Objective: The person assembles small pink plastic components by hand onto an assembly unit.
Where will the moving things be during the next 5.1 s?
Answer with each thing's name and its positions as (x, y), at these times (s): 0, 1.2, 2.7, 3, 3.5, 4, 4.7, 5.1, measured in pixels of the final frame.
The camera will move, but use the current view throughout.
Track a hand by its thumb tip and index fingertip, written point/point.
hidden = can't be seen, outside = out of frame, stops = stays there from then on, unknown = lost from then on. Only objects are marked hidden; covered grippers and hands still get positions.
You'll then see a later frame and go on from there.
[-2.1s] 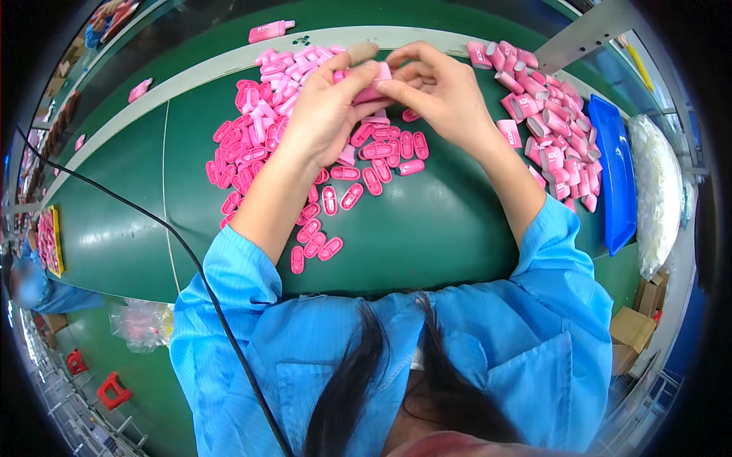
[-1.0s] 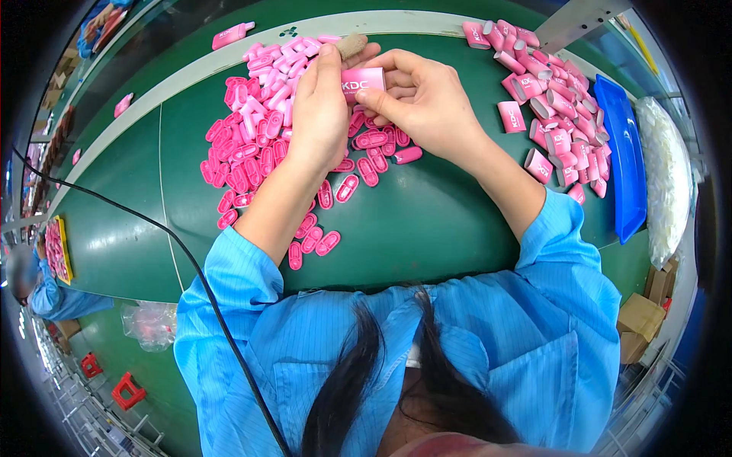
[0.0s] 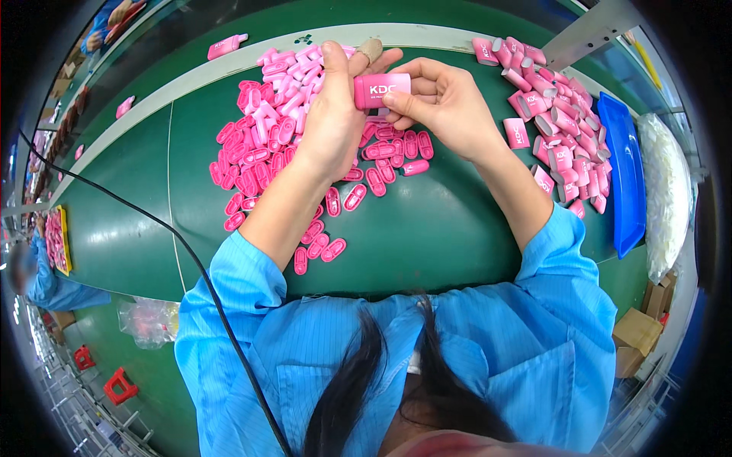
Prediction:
pink KDC sleeve: (387, 90) (394, 104) (320, 62) (380, 78) (396, 81) (398, 84) (386, 93) (390, 93)
light pink nozzle cap: hidden hidden (379, 81) (423, 77) (429, 80) (431, 82) (419, 95) (424, 94)
left hand: (325, 43)/(382, 48) (360, 54)/(388, 62) (338, 58)/(335, 36) (407, 80)/(399, 55) (424, 86)/(413, 63) (426, 87)/(416, 64) (409, 93)/(409, 77) (412, 97)/(399, 49)
right hand: (388, 96)/(384, 82) (389, 111)/(381, 106) (379, 85)/(375, 70) (428, 75)/(416, 62) (436, 78)/(427, 69) (436, 76)/(431, 71) (414, 99)/(413, 117) (415, 103)/(420, 115)

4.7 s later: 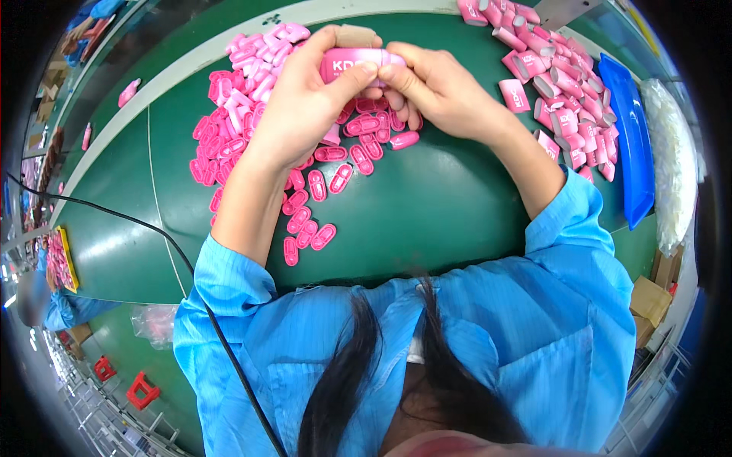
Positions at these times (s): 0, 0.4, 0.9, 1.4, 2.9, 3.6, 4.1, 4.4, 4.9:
pink KDC sleeve: (351, 66) (350, 65) (336, 40) (159, 64) stops
pink KDC sleeve: hidden hidden hidden hidden (441, 48) (365, 40) (334, 61) (338, 66) (273, 75)
light pink nozzle cap: (391, 64) (394, 61) (378, 33) (172, 54) stops
dark pink oval end cap: hidden hidden hidden hidden (345, 55) (333, 46) (311, 66) (317, 73) hidden
left hand: (375, 62)/(377, 44) (378, 66)/(359, 14) (348, 41)/(281, 16) (420, 77)/(424, 62) (352, 64)/(359, 41) (339, 56)/(333, 32) (327, 75)/(319, 48) (337, 90)/(307, 41) (275, 45)/(297, 28)
right hand: (383, 68)/(387, 90) (384, 73)/(395, 87) (382, 34)/(379, 31) outside (431, 41)/(449, 29) (377, 46)/(370, 32) (357, 68)/(356, 42) (361, 69)/(357, 56) (325, 72)/(331, 44)

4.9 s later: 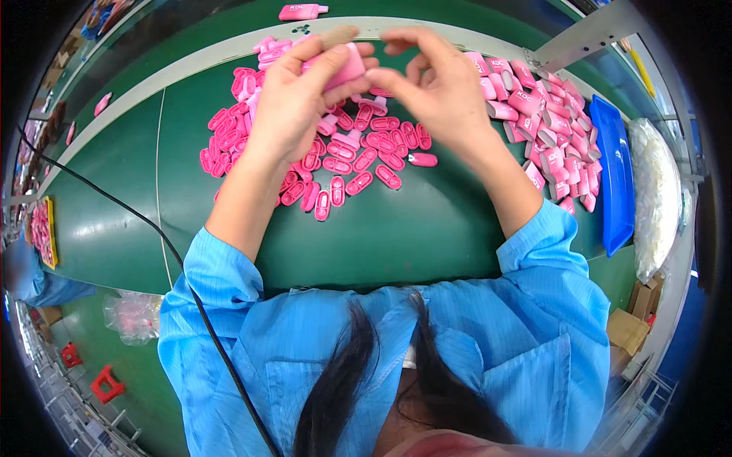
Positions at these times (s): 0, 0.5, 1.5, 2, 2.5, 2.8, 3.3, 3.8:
pink KDC sleeve: (340, 66) (312, 98) (375, 88) (379, 92) (373, 96) (352, 101) (393, 15) (328, 18)
light pink nozzle cap: hidden (377, 118) (396, 87) (396, 90) (388, 98) (381, 103) (416, 22) hidden
left hand: (342, 42)/(356, 34) (327, 60)/(342, 70) (388, 96)/(380, 75) (389, 103)/(384, 77) (367, 64)/(372, 82) (368, 66)/(370, 85) (371, 78)/(373, 50) (383, 130)/(394, 108)
right hand: (377, 76)/(383, 54) (376, 121)/(382, 110) (398, 86)/(390, 81) (398, 93)/(393, 85) (376, 109)/(386, 112) (369, 113)/(378, 114) (415, 19)/(421, 31) (367, 40)/(367, 33)

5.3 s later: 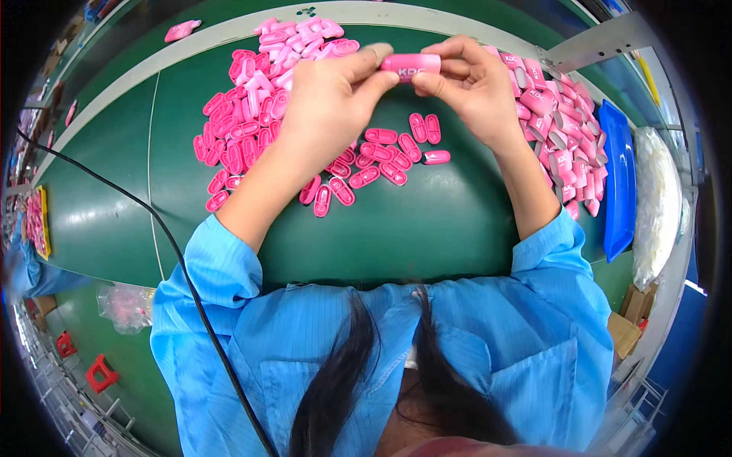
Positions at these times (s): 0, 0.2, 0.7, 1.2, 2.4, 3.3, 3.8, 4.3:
pink KDC sleeve: (412, 67) (412, 74) (334, 58) (319, 63) (390, 95) (398, 112) (371, 88) outside
light pink nozzle cap: hidden hidden hidden (343, 150) (423, 93) (428, 114) (407, 89) outside
dark pink oval end cap: hidden hidden hidden hidden hidden hidden (389, 157) (407, 146)
left hand: (393, 77)/(385, 59) (394, 86)/(389, 57) (349, 34)/(362, 23) (355, 61)/(357, 36) (413, 102)/(409, 79) (421, 122)/(417, 94) (399, 75)/(380, 39) (399, 154)/(408, 132)
right hand: (423, 70)/(425, 51) (421, 81)/(420, 65) (389, 75)/(393, 57) (355, 146)/(366, 136) (421, 91)/(417, 93) (417, 124)/(426, 122) (406, 94)/(419, 101) (460, 15)/(461, 28)

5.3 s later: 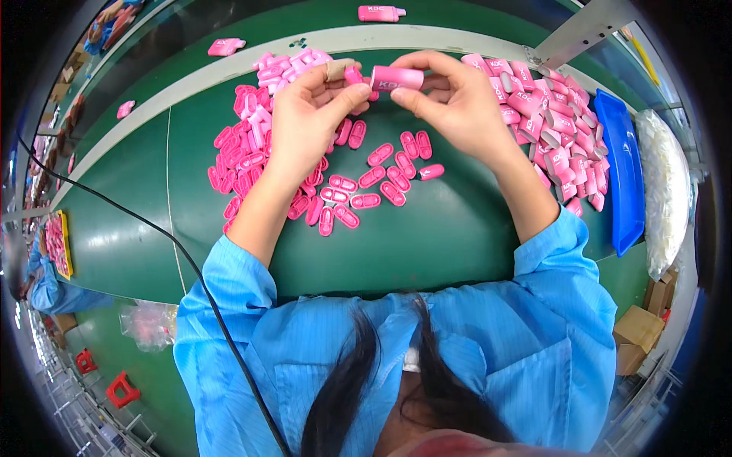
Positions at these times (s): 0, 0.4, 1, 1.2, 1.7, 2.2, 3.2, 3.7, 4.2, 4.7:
pink KDC sleeve: (397, 79) (394, 92) (371, 101) (357, 116) (268, 93) (357, 110) (360, 122) (370, 127) (345, 130) (352, 129)
light pink nozzle cap: hidden hidden hidden hidden (306, 157) (399, 97) (393, 116) (404, 124) (374, 128) (377, 122)
dark pink oval end cap: (353, 78) (367, 90) hidden hidden hidden hidden hidden hidden hidden hidden
left hand: (364, 89)/(358, 65) (372, 101)/(364, 78) (360, 98)/(350, 74) (361, 91)/(371, 76) (284, 79)/(295, 60) (379, 118)/(380, 91) (388, 128)/(382, 101) (390, 118)/(392, 111) (360, 103)/(366, 110) (350, 93)/(366, 94)
right hand: (399, 96)/(399, 74) (396, 97)/(388, 85) (379, 107)/(372, 93) (359, 119)/(362, 97) (315, 166)/(309, 141) (393, 107)/(402, 90) (393, 118)/(393, 114) (396, 131)/(411, 153) (366, 135)/(372, 153) (381, 114)/(392, 146)

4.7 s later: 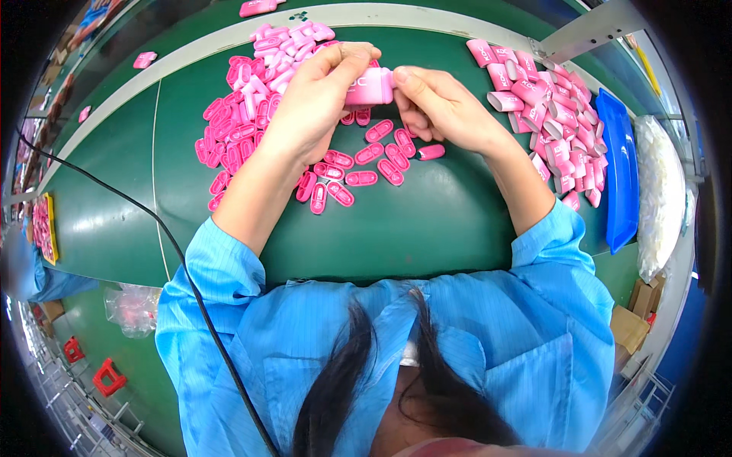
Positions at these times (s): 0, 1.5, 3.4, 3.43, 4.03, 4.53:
pink KDC sleeve: (364, 87) outside hidden hidden hidden hidden
pink KDC sleeve: (504, 101) (504, 101) (403, 61) (404, 61) (408, 60) (367, 65)
light pink nozzle cap: (390, 83) (432, 2) hidden hidden hidden hidden
dark pink oval end cap: hidden (374, 89) (378, 59) (379, 57) (383, 54) hidden
left hand: (363, 50)/(378, 55) (386, 98)/(387, 85) (383, 65)/(373, 49) (384, 62)/(374, 47) (388, 67)/(380, 49) (378, 55)/(387, 42)
right hand: (397, 74)/(403, 112) (397, 82)/(388, 68) (418, 68)/(416, 51) (419, 65)/(417, 50) (419, 69)/(413, 47) (389, 79)/(396, 49)

